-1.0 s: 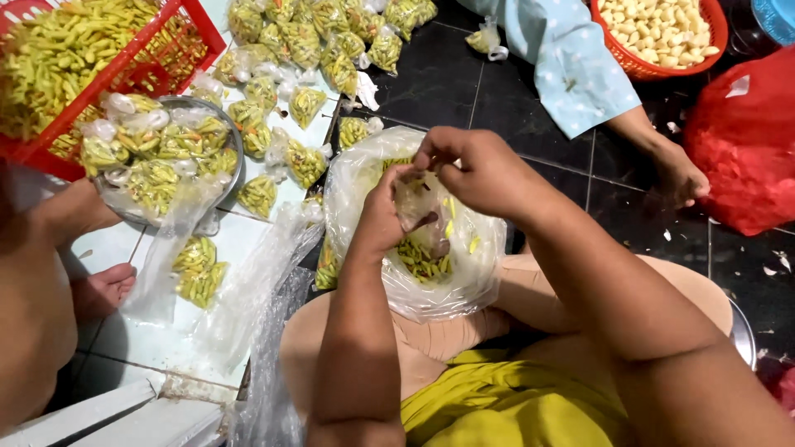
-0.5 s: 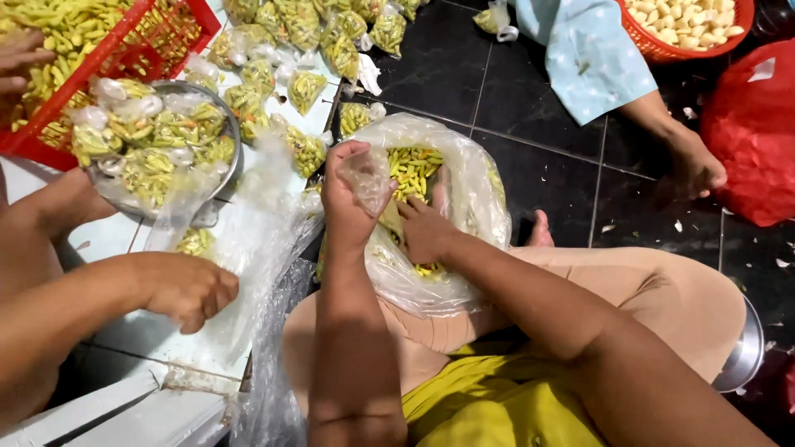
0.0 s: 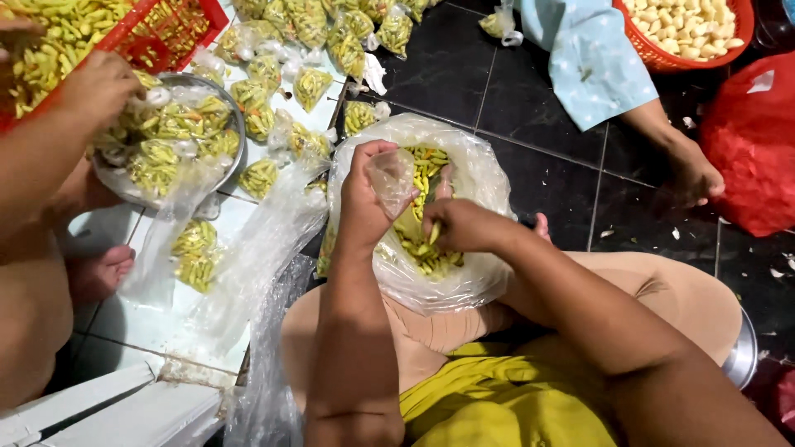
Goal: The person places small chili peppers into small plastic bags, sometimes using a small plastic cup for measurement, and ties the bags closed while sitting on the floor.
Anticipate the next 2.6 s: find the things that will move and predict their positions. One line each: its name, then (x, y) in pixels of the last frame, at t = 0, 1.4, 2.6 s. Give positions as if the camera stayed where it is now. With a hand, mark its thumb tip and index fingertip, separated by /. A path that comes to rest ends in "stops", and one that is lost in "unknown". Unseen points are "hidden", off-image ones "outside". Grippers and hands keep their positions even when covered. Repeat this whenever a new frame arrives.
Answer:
small clear plastic bag: (391, 180) (426, 190) (411, 187)
handful of green chili peppers: (434, 232) (427, 184) (410, 195)
left hand: (418, 193)/(393, 146) (450, 207)/(421, 155) (391, 182)/(388, 169)
right hand: (442, 247)/(431, 239) (464, 165)/(460, 161) (419, 267)/(407, 241)

